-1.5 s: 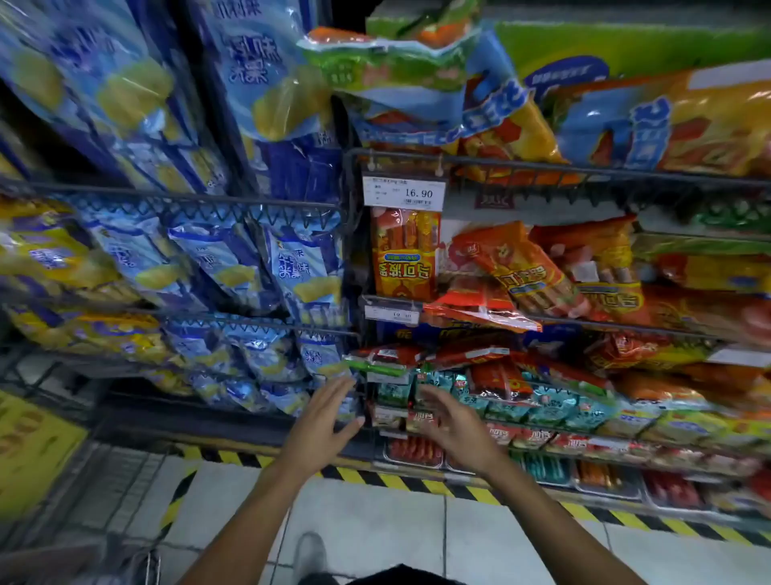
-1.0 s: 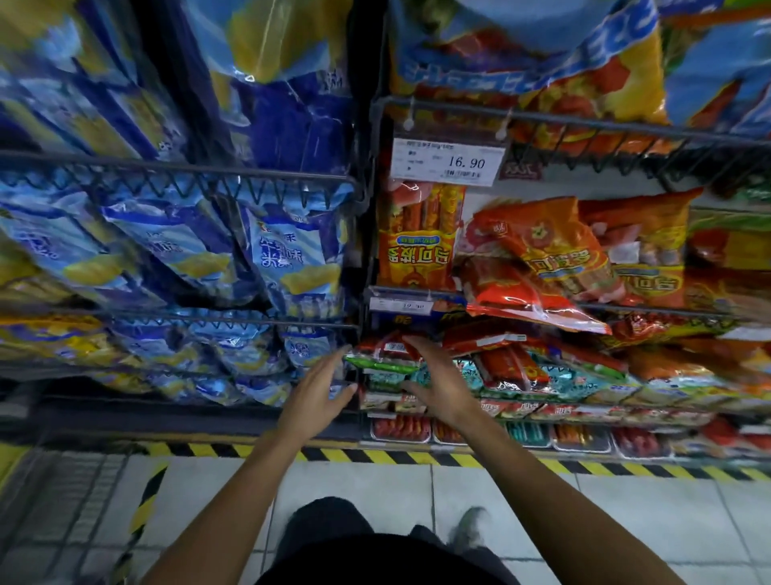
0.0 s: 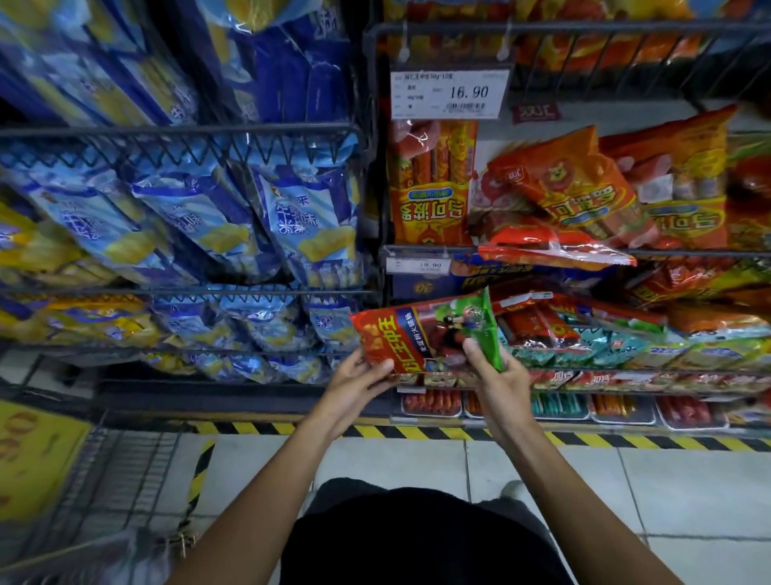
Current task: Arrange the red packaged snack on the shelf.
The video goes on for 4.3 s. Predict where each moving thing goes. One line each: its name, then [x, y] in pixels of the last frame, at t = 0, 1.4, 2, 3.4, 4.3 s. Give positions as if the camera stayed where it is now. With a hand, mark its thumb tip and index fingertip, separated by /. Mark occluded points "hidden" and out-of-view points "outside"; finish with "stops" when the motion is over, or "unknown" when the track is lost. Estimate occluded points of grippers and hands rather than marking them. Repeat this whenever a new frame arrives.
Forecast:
red sausage snack pack: [428, 334] [436, 309] [437, 292] [419, 284] [416, 284]
left hand: [397, 368]/[391, 350] [412, 325]/[397, 300] [409, 309]/[390, 283] [417, 326]/[422, 297] [414, 351]/[420, 311]
right hand: [465, 346]/[462, 337] [449, 325]/[453, 307] [450, 307]/[458, 289] [446, 279]/[445, 300] [439, 298]/[447, 277]

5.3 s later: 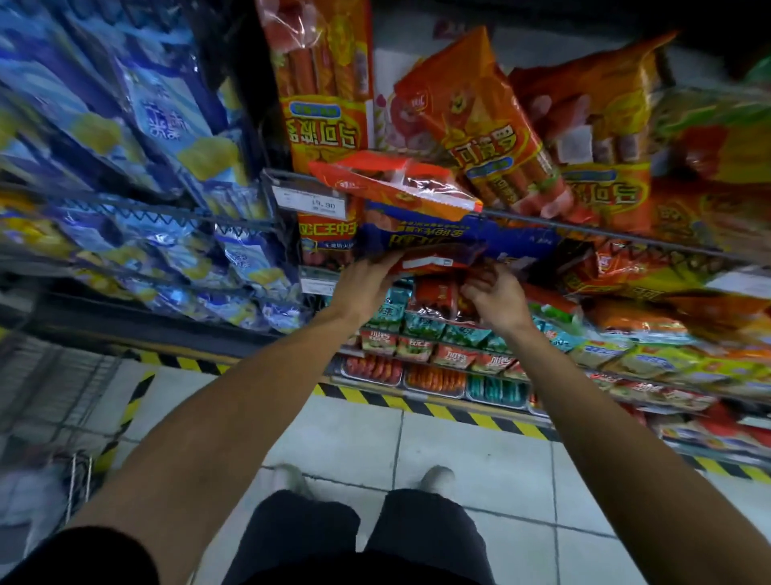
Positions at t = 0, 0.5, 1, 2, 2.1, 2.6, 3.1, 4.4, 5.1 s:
red sausage snack pack: [434, 259] [403, 247] [396, 243] [389, 238] [392, 236] [396, 242] stops
red sausage snack pack: [442, 297] [442, 297] [442, 297] [442, 297] [442, 297] [442, 297] [447, 294] [458, 249] [455, 249]
left hand: [393, 272]/[401, 244] [360, 273]/[359, 245] [377, 267]/[369, 244] [356, 292]/[365, 258] [357, 291]/[369, 257] [357, 295]/[372, 249] [410, 318]/[421, 266] [426, 266]/[423, 253] [420, 290]/[429, 251]
right hand: [463, 291]/[477, 265] [418, 275]/[417, 254] [409, 261]/[411, 248] [408, 236]/[412, 245] [406, 237]/[408, 246] [435, 254]/[428, 260] [477, 335]/[479, 289] [472, 263]/[481, 264] [446, 295]/[474, 254]

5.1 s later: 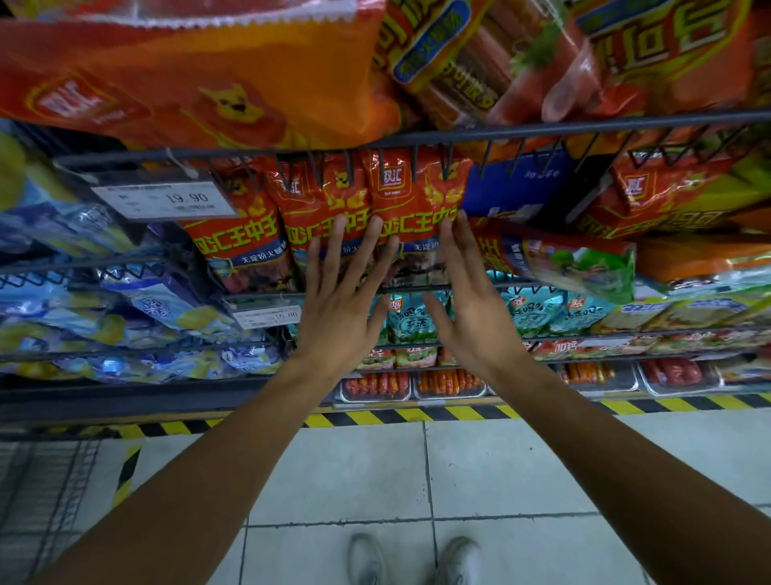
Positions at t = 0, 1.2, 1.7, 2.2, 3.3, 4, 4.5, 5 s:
red sausage snack pack: [557, 257] [550, 250] [550, 239] [593, 270] [562, 295] [560, 217] [550, 223] [546, 213]
left hand: [390, 291]/[387, 233] [492, 379]/[487, 308] [526, 328]/[502, 291] [564, 287]/[567, 302] [511, 324]/[494, 284] [514, 249]/[485, 227] [501, 261]/[479, 236] [509, 234]/[466, 226]
right hand: [427, 289]/[451, 221] [589, 298]/[577, 228] [574, 246]/[563, 216] [604, 259]/[610, 236] [555, 331]/[548, 284] [579, 253]/[562, 268] [581, 244]/[556, 249] [572, 235]/[555, 270]

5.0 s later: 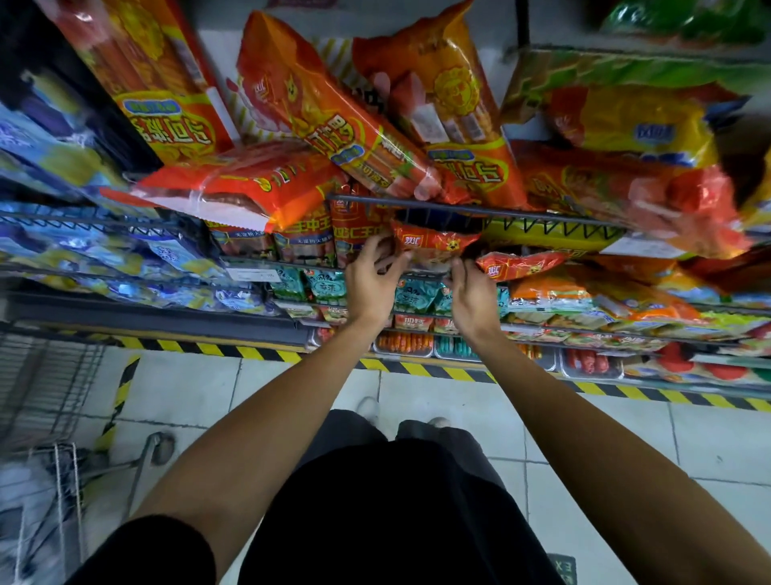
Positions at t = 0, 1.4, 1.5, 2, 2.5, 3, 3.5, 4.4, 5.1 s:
red sausage snack pack: [431, 245] [436, 229] stops
red sausage snack pack: [520, 264] [520, 264] [520, 264] [520, 264] [520, 264] [520, 264] [520, 264] [539, 298] [529, 266]
left hand: [412, 252]/[392, 238] [419, 291]/[435, 254] [420, 290]/[435, 249] [415, 289]/[412, 247] [416, 283]/[419, 244] [417, 274]/[421, 232] [479, 300]/[466, 244] [493, 300]/[479, 252] [487, 270]/[474, 248]
right hand: [457, 258]/[445, 278] [441, 270]/[447, 257] [440, 277]/[457, 254] [432, 268]/[456, 237] [422, 286]/[451, 255] [423, 298]/[437, 264] [514, 340]/[513, 311] [525, 294]/[537, 266] [533, 256]/[536, 270]

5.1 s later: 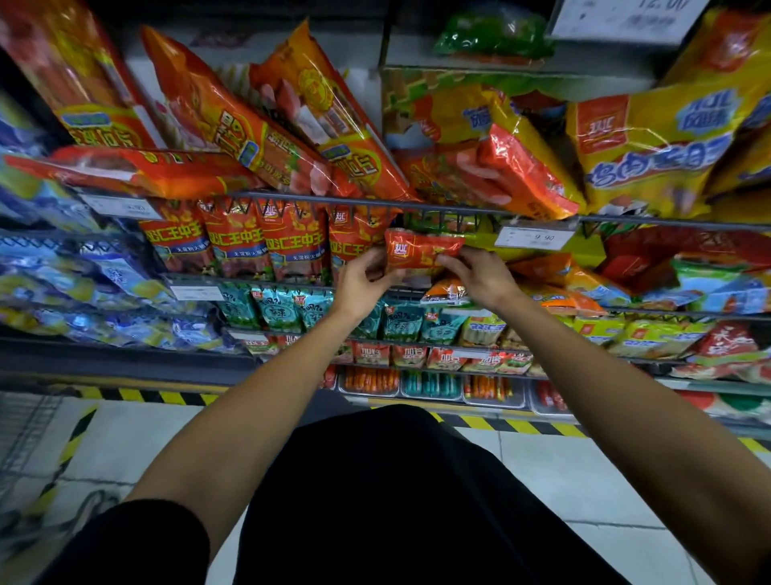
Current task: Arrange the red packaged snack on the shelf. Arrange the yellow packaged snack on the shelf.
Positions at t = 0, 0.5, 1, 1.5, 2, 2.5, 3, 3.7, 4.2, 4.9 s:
yellow-orange sausage snack pack: [448, 291] [448, 291] [448, 291] [448, 291] [448, 291] [450, 288] [458, 271] [466, 252] [461, 287] [444, 340]
left hand: [401, 271]/[391, 253] [395, 265]/[387, 243] [378, 287]/[379, 245] [377, 276]/[372, 231] [394, 289]/[401, 236] [431, 322]/[424, 278] [447, 289]/[439, 267] [436, 256]/[427, 239] [410, 293]/[409, 282] [427, 366]/[425, 340]
right hand: [439, 255]/[449, 272] [441, 236]/[451, 261] [439, 236]/[448, 263] [436, 257]/[457, 274] [427, 274]/[435, 246] [463, 319]/[489, 277] [481, 320]/[495, 278] [471, 317]/[487, 301] [478, 321]/[472, 309] [447, 362]/[453, 323]

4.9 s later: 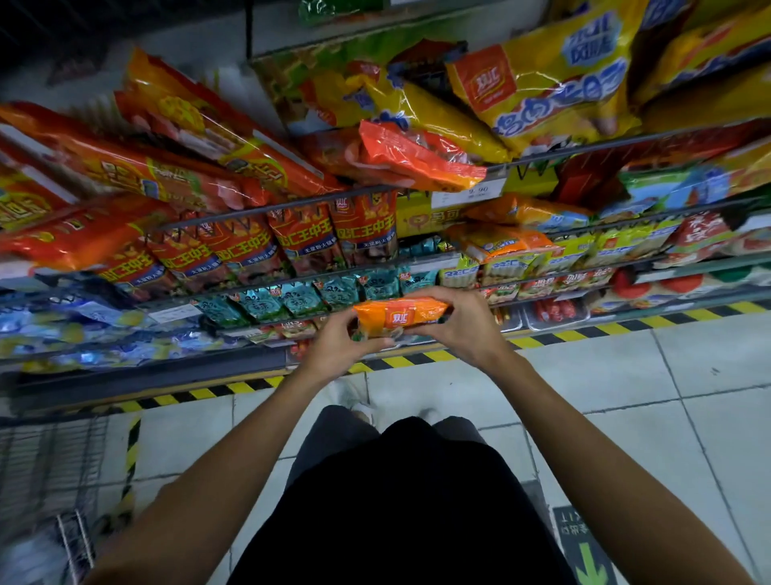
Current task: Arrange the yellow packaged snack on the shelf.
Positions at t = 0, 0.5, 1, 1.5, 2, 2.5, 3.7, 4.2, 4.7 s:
yellow-orange sausage snack pack: [400, 317] [405, 282] [424, 262] [430, 232] [429, 234] [426, 228] [425, 219] stops
yellow-orange sausage snack pack: [501, 244] [501, 244] [501, 244] [501, 244] [501, 244] [501, 244] [501, 244] [501, 244] [523, 244]
left hand: [394, 341]/[387, 316] [396, 308]/[389, 285] [398, 281]/[400, 242] [416, 251]/[397, 232] [408, 254]/[398, 244] [400, 251]/[393, 238] [417, 268]/[412, 235] [419, 277]/[413, 237] [486, 259]/[478, 222]
right hand: [409, 335]/[409, 296] [412, 304]/[423, 295] [439, 259]/[436, 235] [448, 242]/[450, 236] [451, 240]/[454, 246] [456, 239]/[451, 236] [440, 263]/[453, 226] [454, 288]/[453, 254] [548, 259]/[553, 230]

